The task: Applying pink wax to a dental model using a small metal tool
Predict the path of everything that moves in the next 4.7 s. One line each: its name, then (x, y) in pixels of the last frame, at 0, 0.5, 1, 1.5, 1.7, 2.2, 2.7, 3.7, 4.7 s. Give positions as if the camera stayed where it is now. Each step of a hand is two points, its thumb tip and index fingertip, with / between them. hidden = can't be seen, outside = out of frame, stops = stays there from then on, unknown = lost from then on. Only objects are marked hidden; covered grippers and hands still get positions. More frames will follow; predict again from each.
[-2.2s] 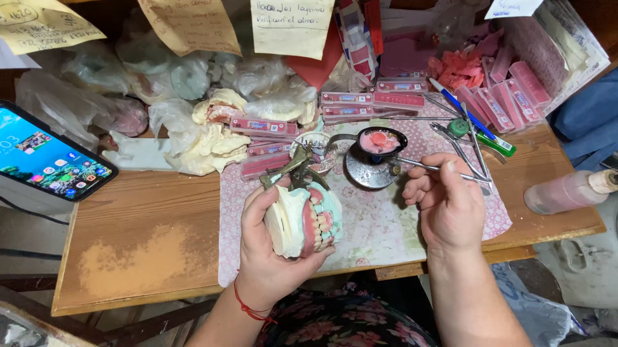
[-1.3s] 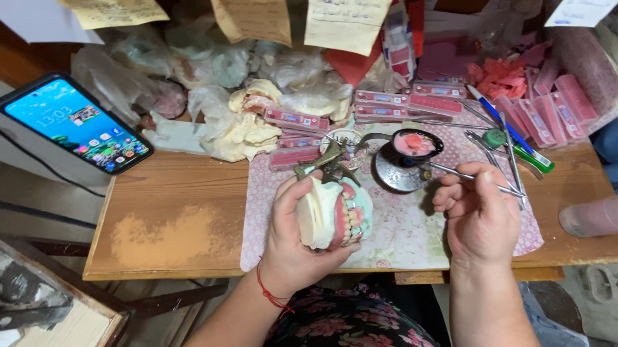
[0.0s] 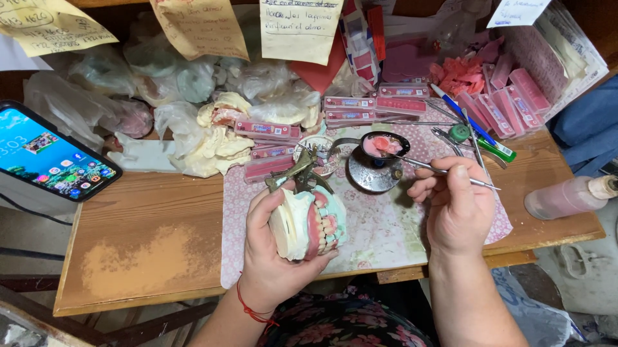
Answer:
thin metal wax tool: (441, 172) (451, 175) (440, 174) (442, 172) (441, 172) (437, 203) (401, 227) (401, 224) (442, 166)
right hand: (457, 166)/(438, 166) (466, 173)/(451, 168) (451, 174)/(439, 168) (460, 167)/(443, 167) (457, 167)/(440, 168) (460, 195)/(436, 201) (421, 223)/(404, 223) (427, 218)/(403, 222) (457, 160)/(439, 160)

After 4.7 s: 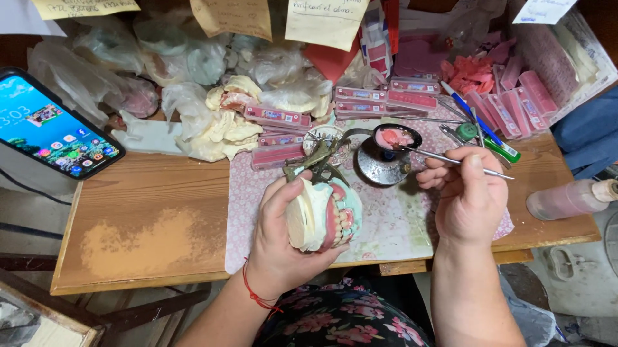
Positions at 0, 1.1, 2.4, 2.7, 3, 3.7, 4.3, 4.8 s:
thin metal wax tool: (456, 162) (417, 214) (426, 236) (428, 229) (424, 238) (421, 266) (416, 262) (456, 203)
right hand: (472, 156)/(452, 156) (442, 212)/(422, 211) (436, 242)/(415, 239) (447, 238)/(424, 229) (440, 249)/(419, 241) (437, 285)/(415, 265) (436, 292)/(407, 260) (479, 213)/(471, 221)

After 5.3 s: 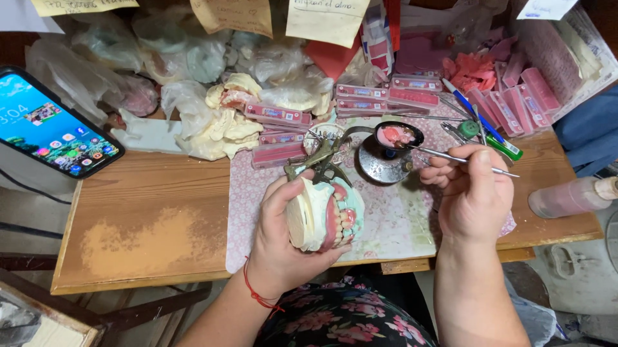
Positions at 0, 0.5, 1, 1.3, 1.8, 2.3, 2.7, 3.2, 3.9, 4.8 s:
thin metal wax tool: (458, 160) (421, 221) (417, 227) (422, 228) (429, 229) (420, 220) (418, 216) (426, 221) (428, 232) (432, 225)
right hand: (479, 151)/(454, 153) (453, 218)/(424, 219) (446, 222)/(420, 226) (447, 228)/(423, 226) (452, 229)/(428, 228) (451, 216)/(420, 219) (449, 214)/(418, 215) (466, 221)/(422, 220) (456, 231)/(427, 229) (456, 227)/(431, 223)

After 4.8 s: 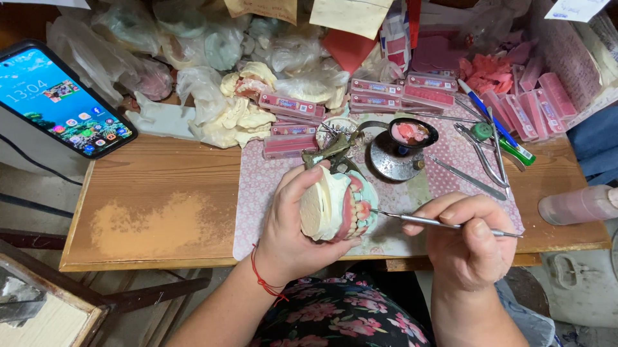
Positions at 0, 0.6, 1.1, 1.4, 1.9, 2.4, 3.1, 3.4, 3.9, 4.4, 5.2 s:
thin metal wax tool: (446, 224) (483, 171) (479, 166) (471, 198) (437, 219) (433, 216) (433, 213) (438, 217) (441, 232) (444, 232) (447, 228)
right hand: (471, 226)/(446, 221) (503, 164)/(478, 163) (501, 156)/(474, 158) (507, 192)/(474, 195) (468, 217)/(443, 216) (468, 213)/(438, 214) (467, 214)/(437, 210) (472, 218)/(443, 215) (472, 235)/(446, 231) (470, 235)/(445, 231) (472, 231)/(448, 227)

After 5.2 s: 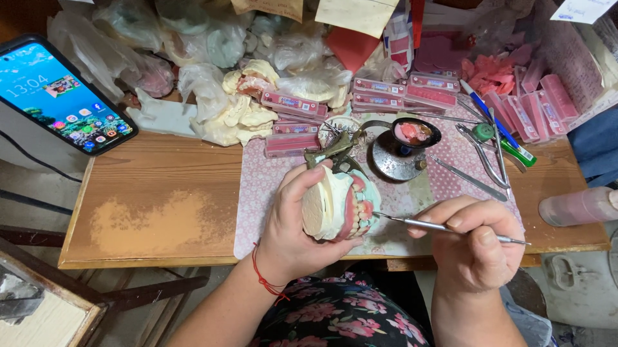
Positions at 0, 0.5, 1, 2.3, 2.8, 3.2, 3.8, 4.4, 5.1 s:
thin metal wax tool: (451, 228) (451, 228) (502, 164) (515, 214) (524, 194) (471, 202) (458, 195) (444, 186) hidden
right hand: (476, 231)/(452, 228) (480, 232)/(452, 227) (512, 160)/(494, 156) (524, 188)/(506, 209) (529, 220)/(511, 187) (475, 208)/(467, 199) (421, 204)/(429, 185) (430, 202)/(432, 203) (423, 200)/(428, 204)

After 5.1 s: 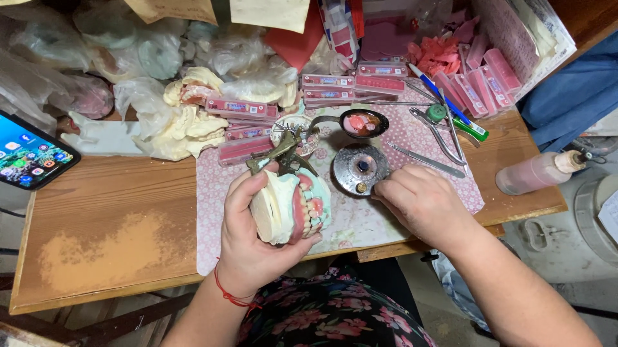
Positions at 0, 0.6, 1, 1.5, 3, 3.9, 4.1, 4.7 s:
dental model on metal articulator: (290, 200) (290, 200) (289, 200) (290, 200) (285, 201) (285, 256) (299, 259) (296, 299)
left hand: (317, 237)/(263, 178) (317, 238)/(262, 177) (317, 236)/(263, 177) (317, 237)/(263, 178) (312, 239)/(258, 181) (322, 291)/(227, 259) (306, 322)/(234, 270) (236, 296)/(271, 191)
right hand: (378, 190)/(383, 193) (372, 193)/(376, 188) (370, 199)/(381, 198) (367, 194)/(372, 191) (421, 83)/(417, 79) outside/(331, 212) (290, 335)/(339, 211) outside/(290, 234)

